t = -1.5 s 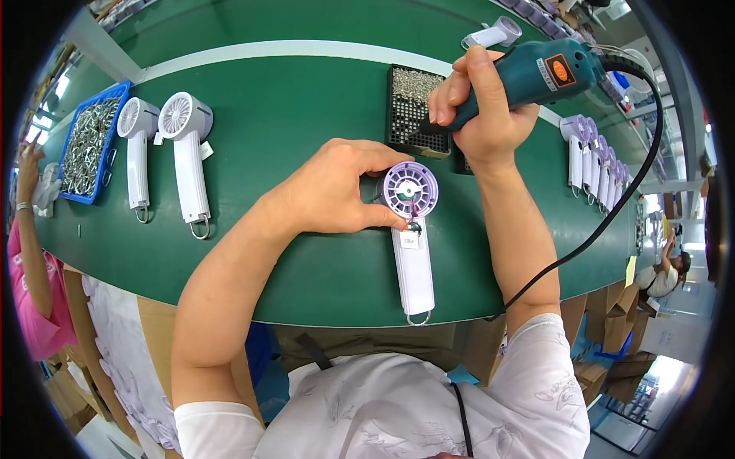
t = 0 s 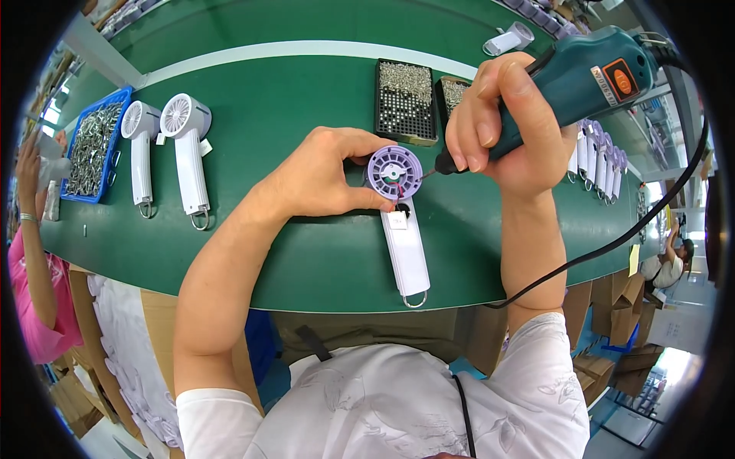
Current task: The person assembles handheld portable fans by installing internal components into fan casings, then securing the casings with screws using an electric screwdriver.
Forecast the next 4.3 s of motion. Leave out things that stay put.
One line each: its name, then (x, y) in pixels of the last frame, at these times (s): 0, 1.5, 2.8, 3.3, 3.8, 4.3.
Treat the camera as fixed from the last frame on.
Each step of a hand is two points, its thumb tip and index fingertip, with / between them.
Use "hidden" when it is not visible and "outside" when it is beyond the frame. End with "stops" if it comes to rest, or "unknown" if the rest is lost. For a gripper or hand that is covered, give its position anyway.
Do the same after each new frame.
teal electric screwdriver: (563, 90) (464, 259) (530, 49) (568, 14) (399, 229) (594, 108)
white and purple handheld fan: (402, 224) (461, 223) (551, 131) stops
white and purple handheld fan: (506, 40) (506, 40) (539, 74) (502, 88) (357, 163) (349, 182)
left hand: (386, 210)/(394, 149) (406, 217)/(411, 158) (385, 188)/(375, 162) (381, 148)/(368, 123) (336, 179)/(343, 88) (328, 182)/(347, 121)
right hand: (508, 70)/(486, 85) (469, 277)/(488, 243) (529, 63)/(540, 66) (564, 32)/(578, 46) (425, 243)/(413, 164) (540, 70)/(518, 59)

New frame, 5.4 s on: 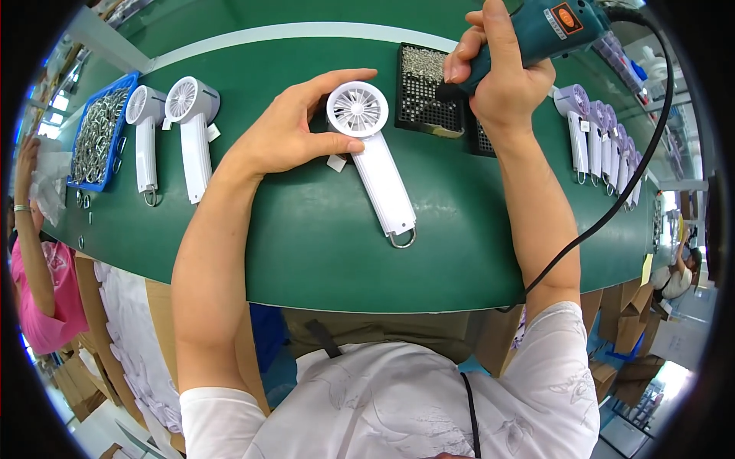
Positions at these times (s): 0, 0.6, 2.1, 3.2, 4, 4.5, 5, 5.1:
teal electric screwdriver: (528, 40) (522, 38) (543, 212) (445, 186) (608, 74) (533, 42) stops
white and purple handheld fan: (376, 163) (369, 163) (360, 170) (354, 186) (389, 204) (399, 187) stops
left hand: (356, 149)/(372, 77) (358, 155)/(379, 76) (362, 180)/(391, 141) (347, 98)/(344, 72) (369, 172)/(400, 101) (378, 189)/(396, 109) stops
right hand: (491, 1)/(473, 21) (471, 10)/(463, 20) (447, 190)/(443, 195) (410, 217)/(419, 206) (558, 33)/(541, 48) (476, 17)/(458, 25) (470, 21)/(454, 26) (471, 22)/(454, 27)

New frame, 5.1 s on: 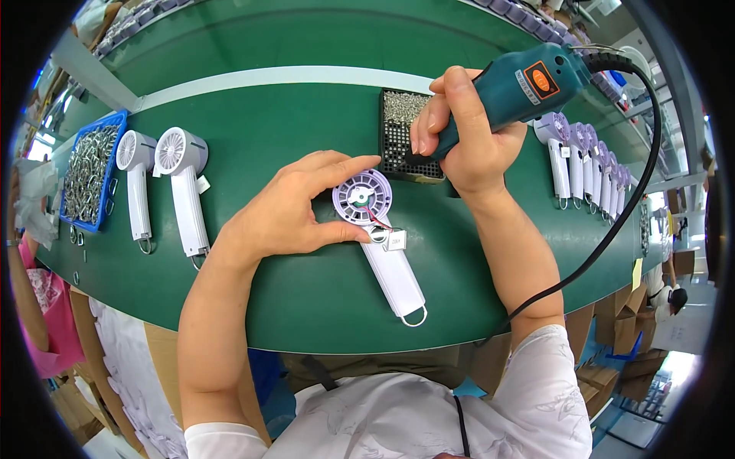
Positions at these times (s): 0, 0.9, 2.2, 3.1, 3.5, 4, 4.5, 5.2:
teal electric screwdriver: (511, 94) (496, 93) (529, 137) (419, 168) (623, 159) (586, 164) (584, 159) (574, 133)
white and purple handheld fan: (382, 243) (383, 243) (390, 258) (396, 246) (390, 258) (405, 260) stops
left hand: (364, 240)/(377, 161) (364, 239)/(376, 158) (379, 242)/(378, 183) (379, 222)/(384, 168) (370, 237)/(392, 173) (378, 243)/(400, 175) stops
right hand: (450, 74)/(434, 79) (414, 85)/(418, 91) (472, 105)/(419, 114) (365, 101)/(366, 159) (614, 123)/(582, 104) (569, 131)/(549, 124) (566, 127)/(547, 125) (541, 104)/(529, 114)

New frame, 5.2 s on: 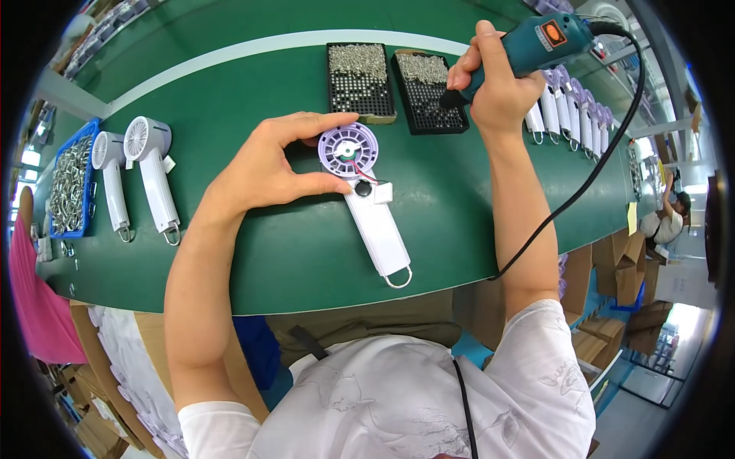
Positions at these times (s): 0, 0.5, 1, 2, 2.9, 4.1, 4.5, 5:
teal electric screwdriver: (526, 52) (545, 50) (497, 60) (492, 47) (503, 52) (408, 15) (495, 19) (450, 18)
left hand: (340, 191)/(354, 119) (352, 187)/(358, 116) (356, 188)/(354, 127) (352, 155)/(346, 130) (345, 153)/(349, 124) (359, 189)/(344, 124) stops
right hand: (483, 28)/(474, 41) (518, 9)/(492, 12) (461, 20)/(429, 19) (504, 5)/outside (480, 9)/(435, 12) (315, 36)/(324, 54) outside outside/(383, 15)

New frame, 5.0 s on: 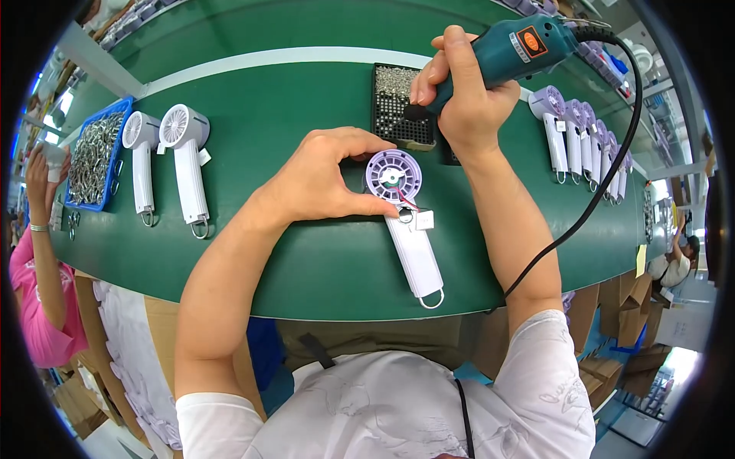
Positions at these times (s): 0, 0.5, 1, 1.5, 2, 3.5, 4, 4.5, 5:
teal electric screwdriver: (500, 60) (476, 51) (557, 69) (532, 76) (440, 65) (532, 130) (518, 174) (485, 299) (440, 314)
white and purple handheld fan: (408, 227) (408, 228) (395, 222) (395, 225) (389, 222) (530, 110) (548, 138) (552, 149) (552, 149)
white and purple handheld fan: (188, 168) (188, 168) (188, 168) (188, 168) (188, 168) (188, 168) (196, 152) (345, 243) (360, 311)
left hand: (390, 215)/(392, 151) (389, 214)/(391, 151) (378, 207)/(374, 148) (374, 208)/(372, 153) (367, 204)/(363, 151) (256, 111)/(234, 119) (226, 131)/(213, 138) (363, 222)/(356, 149) (414, 299)/(421, 216)
right hand: (448, 33)/(437, 47) (413, 37)/(413, 53) (523, 28)/(490, 31) (485, 59)/(448, 66) (363, 104)/(382, 123) (530, 147)/(547, 148) (529, 170)/(544, 148) (479, 261)/(515, 250) (449, 280)/(476, 270)

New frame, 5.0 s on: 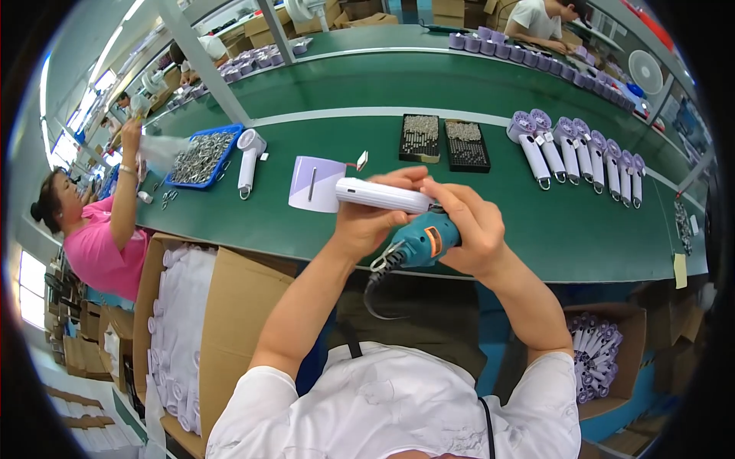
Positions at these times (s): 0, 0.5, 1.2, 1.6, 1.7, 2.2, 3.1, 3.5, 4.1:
teal electric screwdriver: (427, 239) (510, 62) (437, 88) (436, 89) (434, 89) (439, 87) (415, 101) (413, 102) (453, 96)
white and purple handheld fan: (362, 192) (359, 104) (377, 135) (377, 136) (377, 136) (375, 134) (375, 135) (377, 134) (363, 132)
left hand: (404, 216)/(409, 171) (377, 113)/(383, 129) (395, 146)/(393, 164) (396, 146)/(393, 164) (396, 146)/(393, 165) (396, 143)/(393, 164) (395, 142)/(395, 162) (399, 146)/(396, 162) (383, 146)/(375, 155)
right hand: (440, 226)/(432, 181) (466, 51)/(465, 67) (421, 80)/(415, 85) (415, 84)/(411, 89) (411, 85)/(412, 92) (413, 85)/(413, 88) (401, 90)/(399, 108) (386, 110)/(390, 112) (433, 83)/(421, 88)

